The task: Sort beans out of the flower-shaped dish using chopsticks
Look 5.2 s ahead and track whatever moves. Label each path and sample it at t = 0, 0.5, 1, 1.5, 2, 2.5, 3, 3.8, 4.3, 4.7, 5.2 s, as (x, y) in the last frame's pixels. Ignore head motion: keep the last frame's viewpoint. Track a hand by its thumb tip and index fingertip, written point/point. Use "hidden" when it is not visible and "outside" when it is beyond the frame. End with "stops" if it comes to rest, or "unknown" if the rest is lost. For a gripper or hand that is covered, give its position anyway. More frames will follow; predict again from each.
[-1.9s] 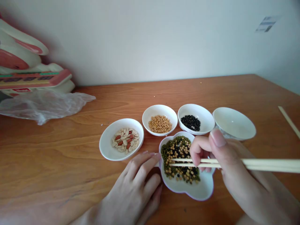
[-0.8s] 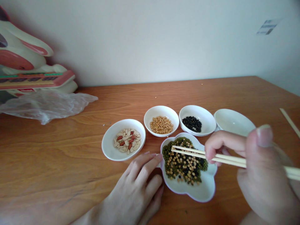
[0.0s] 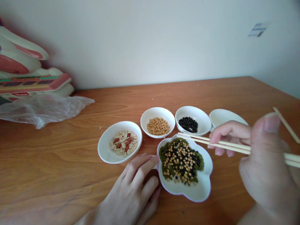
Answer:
pair of pale wooden chopsticks: (244, 149) (246, 149) (245, 149) (245, 150) (245, 150) (244, 149) (246, 149) (255, 150) (253, 150) stops
right hand: (271, 120)/(215, 146) (234, 124)/(214, 149) (239, 124)/(216, 153) (239, 126)/(217, 152) (242, 123)/(217, 150) (232, 125)/(215, 150) (241, 122)/(218, 151) (237, 128)/(219, 154) (233, 124)/(216, 151) stops

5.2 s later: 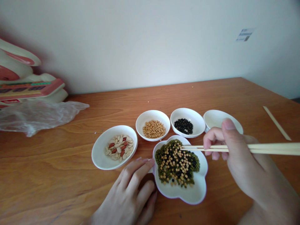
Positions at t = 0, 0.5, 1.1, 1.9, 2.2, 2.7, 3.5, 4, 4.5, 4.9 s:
pair of pale wooden chopsticks: (241, 149) (243, 150) (244, 150) (244, 149) (244, 150) (243, 155) (243, 152) (245, 150) stops
right hand: (223, 125)/(209, 153) (227, 125)/(211, 154) (222, 125)/(209, 153) (223, 124)/(209, 154) (228, 124)/(210, 155) (280, 127)/(209, 151) (270, 123)/(204, 145) (228, 124)/(205, 153) (219, 125)/(204, 153) (220, 123)/(203, 151)

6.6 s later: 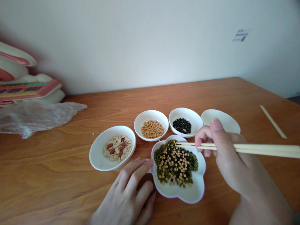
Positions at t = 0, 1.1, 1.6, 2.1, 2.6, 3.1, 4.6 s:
pair of pale wooden chopsticks: (238, 148) (238, 149) (237, 148) (237, 147) (237, 148) (237, 147) (231, 148)
right hand: (212, 123)/(201, 151) (220, 121)/(203, 152) (214, 124)/(200, 153) (213, 122)/(201, 151) (217, 123)/(202, 153) (214, 122)/(202, 152) (214, 122)/(201, 152)

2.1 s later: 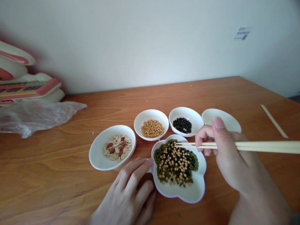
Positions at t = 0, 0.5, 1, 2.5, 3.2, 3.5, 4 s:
pair of pale wooden chopsticks: (238, 146) (238, 147) (238, 146) (232, 147) (232, 147) (235, 149) (236, 147)

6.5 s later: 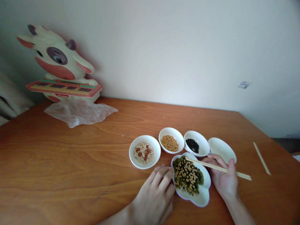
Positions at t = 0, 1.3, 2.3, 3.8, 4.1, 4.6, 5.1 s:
pair of pale wooden chopsticks: (217, 168) (238, 215) (246, 209) (243, 207) (241, 179) (234, 178) (223, 183)
left hand: (177, 199)/(176, 184) (192, 220)/(168, 183) (179, 204)/(171, 182) (178, 200)/(175, 184) (178, 200)/(176, 184) (181, 202)/(177, 185) (183, 201)/(177, 190)
right hand: (233, 159)/(209, 158) (255, 202)/(228, 191) (260, 200)/(226, 197) (238, 190)/(224, 195) (236, 169)/(219, 178) (237, 165)/(218, 180) (224, 171)/(210, 188)

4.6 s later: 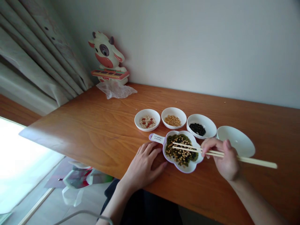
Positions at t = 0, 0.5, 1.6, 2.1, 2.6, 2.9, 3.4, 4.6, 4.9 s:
pair of pale wooden chopsticks: (222, 155) (210, 159) (208, 160) (210, 163) (208, 163) (208, 163) (206, 161) (222, 110) (224, 109)
left hand: (165, 163)/(166, 151) (167, 163)/(164, 155) (164, 161)/(163, 156) (163, 161)/(164, 156) (163, 161)/(163, 156) (163, 161)/(163, 156) (163, 161)/(163, 157) (161, 159)/(164, 156) (162, 155)/(166, 143)
right hand: (228, 141)/(204, 155) (213, 147)/(196, 162) (214, 146)/(196, 162) (215, 152)/(196, 166) (214, 152)/(194, 164) (214, 152)/(194, 163) (210, 150)/(192, 163) (221, 91)/(201, 115) (207, 97)/(204, 120)

